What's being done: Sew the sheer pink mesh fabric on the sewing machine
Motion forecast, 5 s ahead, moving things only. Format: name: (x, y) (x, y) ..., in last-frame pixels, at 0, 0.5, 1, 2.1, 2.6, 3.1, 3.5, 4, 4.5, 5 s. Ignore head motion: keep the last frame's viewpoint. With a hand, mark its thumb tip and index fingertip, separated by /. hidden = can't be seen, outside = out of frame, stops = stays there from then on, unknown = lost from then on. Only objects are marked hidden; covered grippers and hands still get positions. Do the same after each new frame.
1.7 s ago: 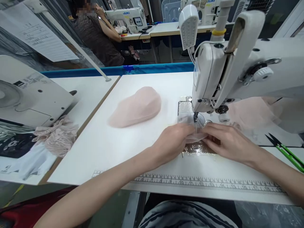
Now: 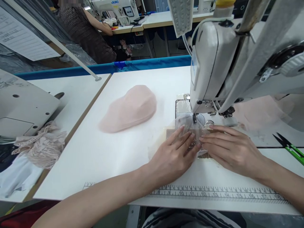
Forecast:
left hand: (194, 155)/(200, 145) (193, 143)/(199, 134) (196, 139)/(198, 130) (196, 140)/(196, 129) (197, 138)/(196, 126) (199, 143)/(193, 121) (187, 131)/(191, 127) (182, 127)/(192, 125) (186, 131)/(197, 131) (186, 137)/(198, 129)
right hand: (208, 146)/(202, 148) (208, 136)/(202, 137) (204, 133)/(199, 131) (204, 134)/(199, 131) (204, 131)/(198, 128) (206, 130)/(198, 127) (209, 137)/(194, 137) (211, 142)/(196, 141) (206, 135)/(201, 125) (207, 133)/(199, 119)

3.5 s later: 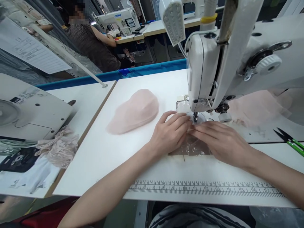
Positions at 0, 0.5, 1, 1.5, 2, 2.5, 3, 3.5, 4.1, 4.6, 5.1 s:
sheer pink mesh fabric piece: (192, 133) (192, 135) (194, 132) (196, 132) (197, 132) (197, 132) (194, 131) (195, 130) (195, 129) (194, 128) (194, 126)
left hand: (187, 129)/(191, 125) (183, 125)/(193, 124) (187, 130)/(198, 129) (187, 135)/(198, 127) (188, 135)/(199, 128) (188, 135)/(199, 126) (188, 136)/(196, 127) (188, 138)/(196, 130) (190, 136)/(196, 127) (190, 134)/(194, 125) (191, 130)/(194, 121)
right hand: (208, 134)/(194, 135) (211, 139)/(197, 138) (206, 132)/(201, 124) (207, 130)/(199, 118) (207, 129)/(200, 117) (210, 130)/(201, 121) (207, 137)/(199, 137) (207, 138)/(200, 140) (206, 133)/(200, 134) (204, 137)/(198, 133) (203, 135)/(199, 130)

